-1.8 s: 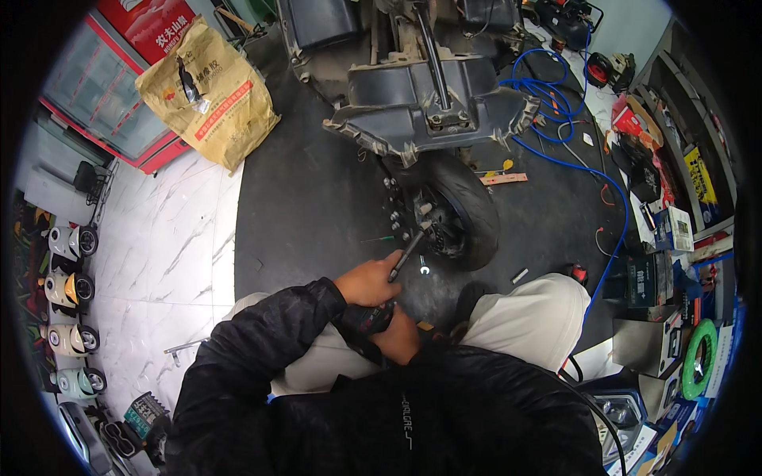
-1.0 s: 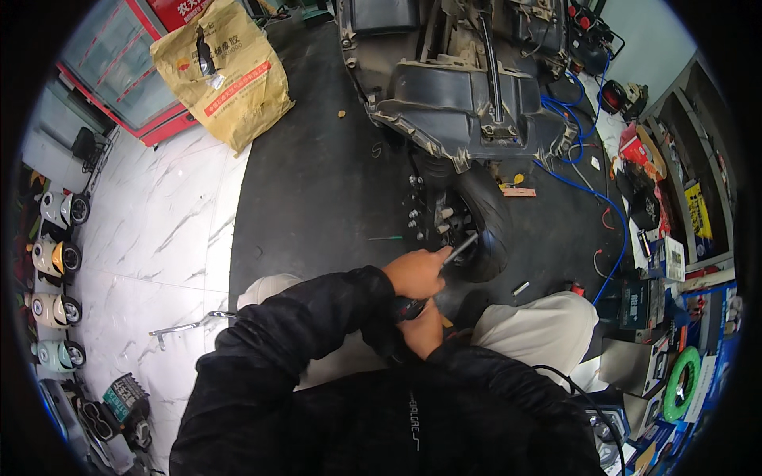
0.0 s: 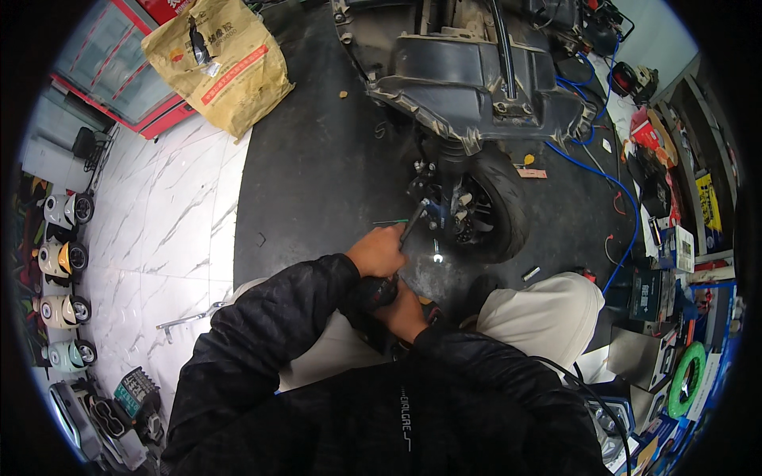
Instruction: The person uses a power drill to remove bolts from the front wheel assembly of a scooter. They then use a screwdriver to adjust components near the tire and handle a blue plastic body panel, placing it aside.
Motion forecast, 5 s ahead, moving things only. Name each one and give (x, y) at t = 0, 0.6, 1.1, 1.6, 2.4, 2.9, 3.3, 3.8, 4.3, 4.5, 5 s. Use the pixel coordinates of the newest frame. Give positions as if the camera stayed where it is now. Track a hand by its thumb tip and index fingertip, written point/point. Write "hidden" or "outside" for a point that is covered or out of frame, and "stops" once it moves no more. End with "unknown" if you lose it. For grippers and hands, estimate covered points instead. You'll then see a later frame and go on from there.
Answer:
cordless power drill with long socket: (379, 283) (373, 276) (379, 302) (373, 287) stops
left hand: (402, 254)/(400, 243) (399, 256)/(408, 230) (409, 278)/(411, 257) (399, 256)/(395, 248) (400, 262)/(396, 251) (402, 260)/(405, 236) (403, 260)/(407, 232) (403, 258)/(407, 235) (403, 255)/(404, 234) (402, 255)/(404, 238) (402, 252)/(407, 232)

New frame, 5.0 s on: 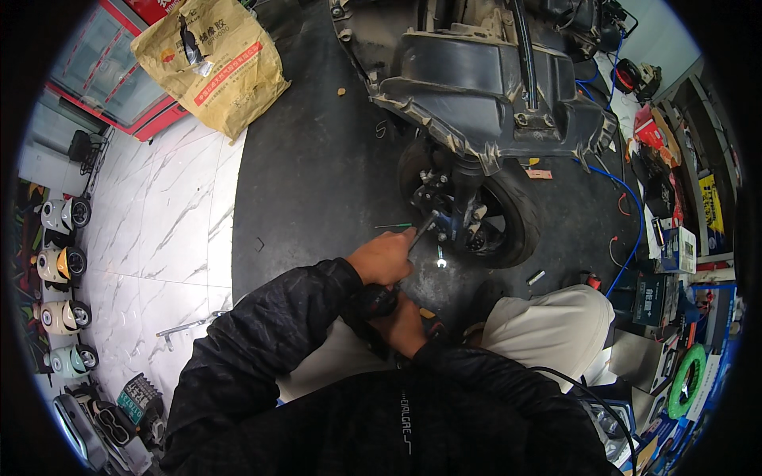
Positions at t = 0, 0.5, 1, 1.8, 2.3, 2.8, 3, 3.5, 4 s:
left hand: (407, 263)/(412, 242) (414, 260)/(409, 247) (413, 258)/(408, 247) (401, 269)/(399, 260) (405, 266)/(399, 259) (406, 263)/(401, 255) (414, 268)/(415, 255) (403, 265)/(399, 256) (399, 260)/(398, 249)
right hand: (367, 314)/(378, 293) (366, 313)/(379, 294) (366, 316)/(380, 296) (362, 331)/(376, 305) (371, 323)/(380, 299) (371, 320)/(381, 296) (369, 316)/(384, 296) (366, 319)/(375, 297) (362, 315)/(372, 292)

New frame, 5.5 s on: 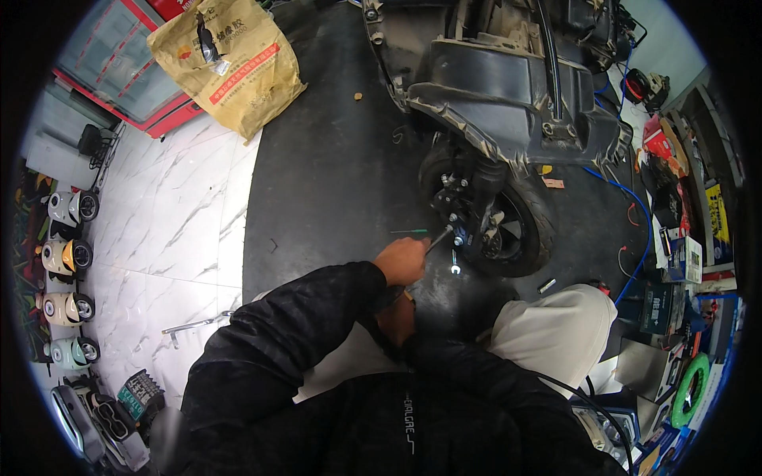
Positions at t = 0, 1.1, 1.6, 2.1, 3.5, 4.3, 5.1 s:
cordless power drill with long socket: (393, 292) (391, 293) (391, 293) (392, 296) (333, 231) (327, 228) (327, 228)
left hand: (422, 263)/(423, 251) (417, 285)/(421, 255) (417, 282)/(423, 255) (420, 284)/(419, 259) (333, 202)/(315, 205) (400, 217)/(387, 197) (406, 236)/(398, 216)
right hand: (374, 302)/(376, 293) (382, 307)/(389, 292) (378, 305)/(389, 292) (380, 303)/(392, 289) (471, 316)/(485, 313) (504, 258)/(531, 245) (510, 253)/(529, 243)

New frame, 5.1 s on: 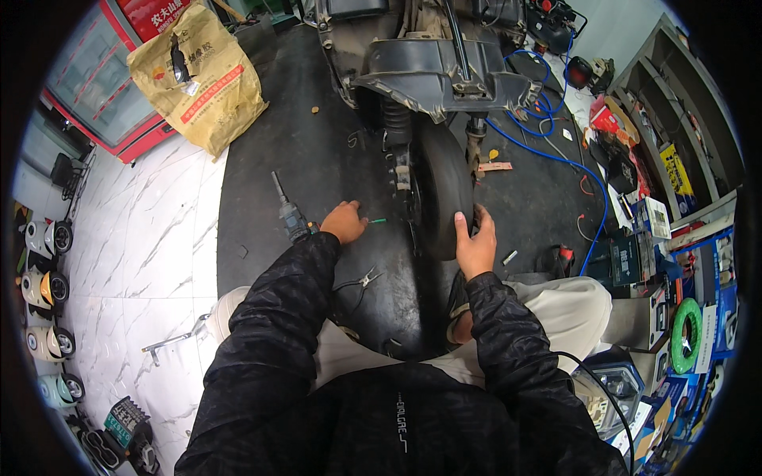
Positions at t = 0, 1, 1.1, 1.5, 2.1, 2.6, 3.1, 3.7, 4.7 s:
left hand: (365, 221)/(357, 206) (441, 209)/(447, 196) (446, 215)/(450, 201) (451, 205)/(444, 191) (443, 199)/(428, 185) (444, 201)/(435, 188) (442, 201)/(442, 187) (449, 196)/(444, 181) (441, 193)/(438, 178)
right hand: (460, 215)/(478, 207) (527, 200)/(538, 190) (545, 196)/(554, 189) (572, 206)/(568, 207) (562, 204)/(560, 202) (561, 208)/(560, 207) (563, 211)/(561, 211) (547, 211)/(544, 207) (553, 216)/(550, 214)

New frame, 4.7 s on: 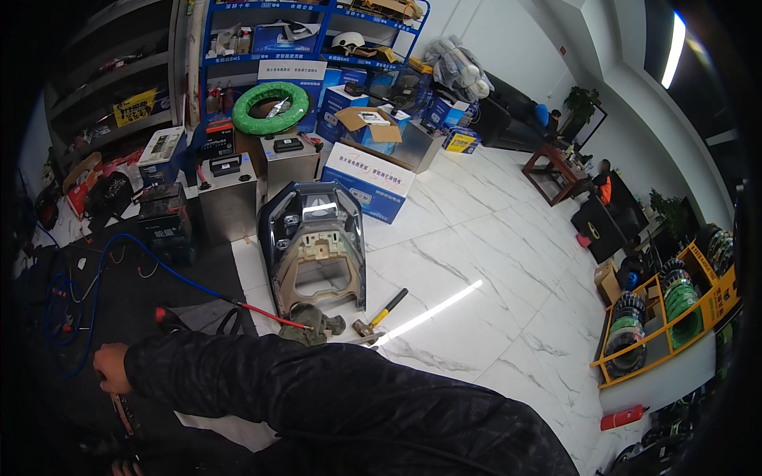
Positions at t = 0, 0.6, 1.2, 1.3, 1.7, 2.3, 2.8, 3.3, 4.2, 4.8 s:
left hand: (133, 462)/(125, 460) (134, 461)/(125, 460) (134, 462)/(126, 461) (134, 462)/(126, 461) (134, 460)/(127, 461) (134, 459)/(127, 461) (141, 459)/(132, 456) (138, 451)/(123, 445) outside outside
right hand: (109, 385)/(109, 381) (108, 383)/(108, 377) (109, 383)/(109, 376) (109, 383)/(109, 376) (110, 380)/(110, 373) (112, 378)/(113, 370) (114, 388)/(114, 379) (111, 423)/(113, 412) (146, 455)/(141, 427) (139, 454)/(133, 445)

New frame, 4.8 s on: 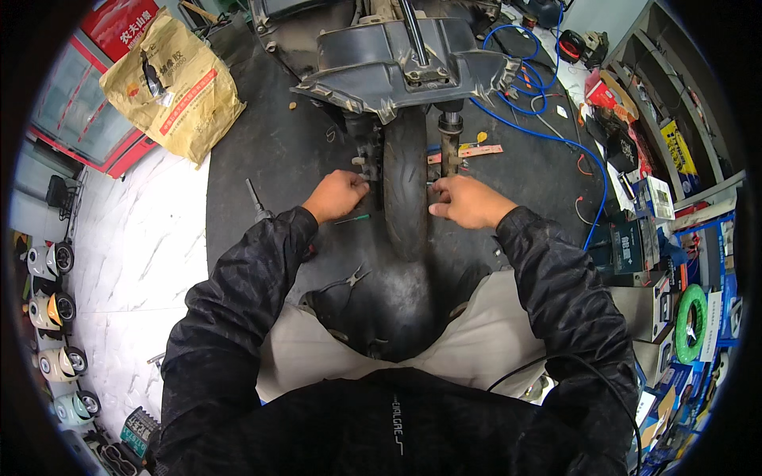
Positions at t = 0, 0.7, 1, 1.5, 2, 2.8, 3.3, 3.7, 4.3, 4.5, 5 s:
left hand: (366, 188)/(359, 188) (383, 200)/(380, 196) (385, 207)/(383, 203) (387, 223)/(383, 221) (381, 224)/(377, 221) (393, 219)/(390, 214) (391, 208)/(387, 205) stops
right hand: (434, 210)/(436, 196) (438, 201)/(439, 197) (438, 208)/(439, 201) (441, 220)/(443, 218) (440, 230)/(446, 225) (444, 217)/(446, 216) (445, 197)/(446, 193) (444, 192)/(444, 190) (442, 196)/(443, 193) (445, 193)/(446, 190) (439, 193)/(440, 188)

